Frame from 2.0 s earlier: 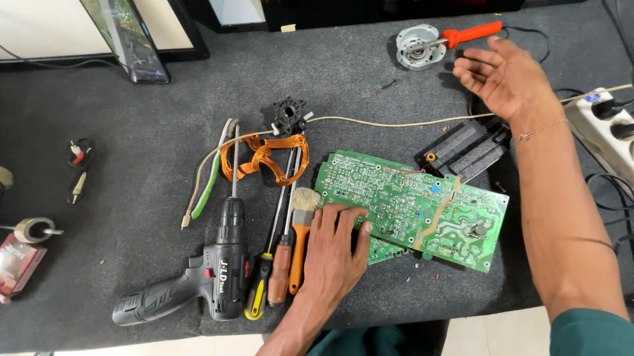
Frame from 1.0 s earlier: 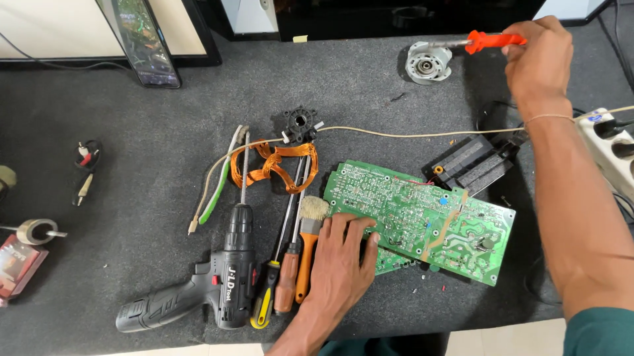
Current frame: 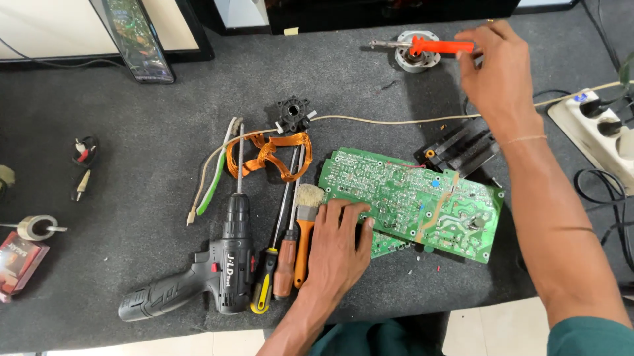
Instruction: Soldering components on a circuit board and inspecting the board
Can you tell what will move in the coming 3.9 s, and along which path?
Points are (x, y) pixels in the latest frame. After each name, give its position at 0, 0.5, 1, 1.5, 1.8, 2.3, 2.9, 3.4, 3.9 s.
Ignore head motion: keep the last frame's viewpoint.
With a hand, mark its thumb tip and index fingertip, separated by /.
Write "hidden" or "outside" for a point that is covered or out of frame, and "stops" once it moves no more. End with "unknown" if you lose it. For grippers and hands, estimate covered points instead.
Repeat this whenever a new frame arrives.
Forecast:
small flat metal blade: hidden hidden hidden (327, 249) (327, 249) (338, 243) (343, 260) (432, 230) (435, 228)
left hand: (369, 220)/(366, 210) (370, 220)/(368, 208) (368, 219)/(367, 210) (329, 244)/(325, 225) (304, 249)/(287, 230) (346, 250)/(341, 231) (329, 271)/(330, 271) (420, 240)/(415, 239) (422, 237)/(420, 237)
right hand: (467, 52)/(457, 39) (478, 128)/(473, 122) (515, 156)/(506, 153) (512, 192)/(506, 191) (525, 197)/(516, 186) (523, 198)/(507, 192) (512, 201)/(502, 190) (505, 200)/(501, 186) (496, 203)/(500, 183)

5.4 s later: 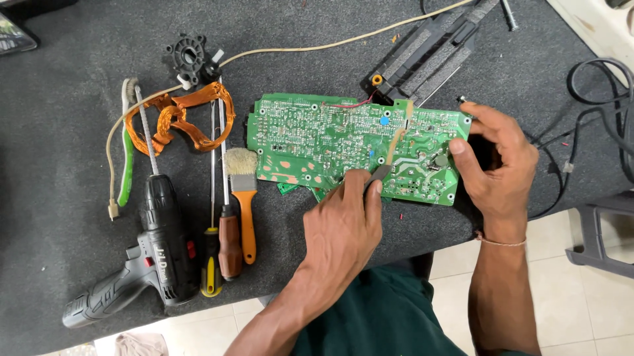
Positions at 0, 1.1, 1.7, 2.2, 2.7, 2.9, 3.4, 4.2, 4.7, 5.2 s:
small flat metal blade: (377, 177) (381, 175) (382, 178) hidden hidden hidden hidden hidden (352, 174) (360, 212)
left hand: (375, 186)/(367, 187) (379, 177)/(369, 192) (371, 185)/(373, 191) (360, 180)/(375, 172) (357, 176)/(378, 166) (360, 175)/(378, 165) (353, 177)/(377, 166) (357, 168)/(383, 164) (351, 187)/(348, 187) (364, 219)/(355, 235)

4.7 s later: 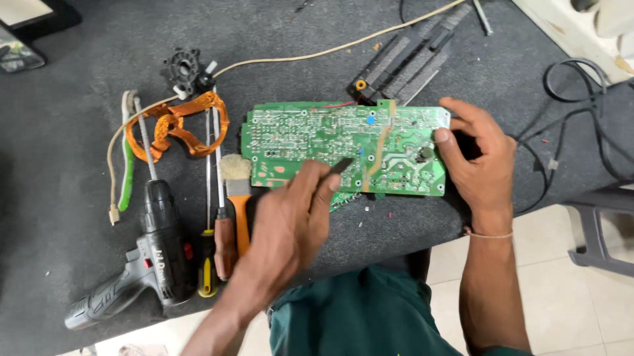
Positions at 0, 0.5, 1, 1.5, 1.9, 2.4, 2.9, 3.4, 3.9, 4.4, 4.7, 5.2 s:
large green circuit board: (347, 149) (348, 148) (351, 148) (354, 147) (360, 147) (361, 147) (362, 147) (364, 148) (358, 152) (367, 151) stops
small flat metal blade: (336, 170) (348, 206) (321, 210) (294, 205) (314, 199) (317, 193) hidden hidden hidden hidden hidden hidden
left hand: (336, 183)/(334, 184) (350, 213)/(343, 230) (322, 220)/(318, 232) (299, 216)/(292, 214) (322, 207)/(312, 211) (323, 202)/(313, 205) (294, 174)/(288, 179) (297, 154)/(292, 162) (297, 157)/(290, 163) (300, 161)/(293, 166) (304, 162)/(299, 168) (312, 162)/(303, 170)
right hand: (437, 128)/(442, 101) (439, 128)/(446, 103) (439, 128)/(446, 105) (438, 128)/(448, 105) (450, 129)/(460, 125) (445, 135)/(461, 130) (432, 163)/(461, 135) (433, 169)/(433, 131) (419, 170)/(424, 142) (431, 181)/(437, 138) (433, 182)/(439, 139) (435, 186)/(442, 143)

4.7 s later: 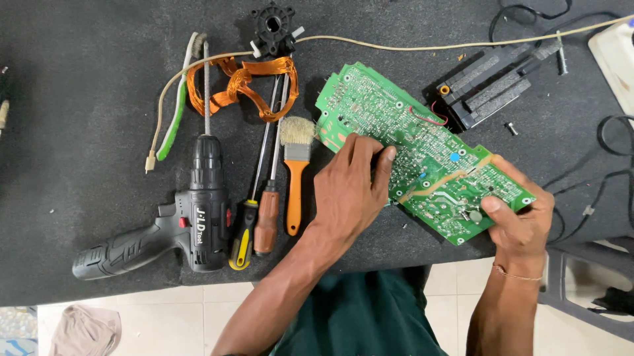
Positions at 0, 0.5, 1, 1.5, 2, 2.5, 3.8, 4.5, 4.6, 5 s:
left hand: (391, 153)/(376, 157) (395, 154)/(380, 160) (397, 152)/(380, 163) (400, 152)/(385, 166) stops

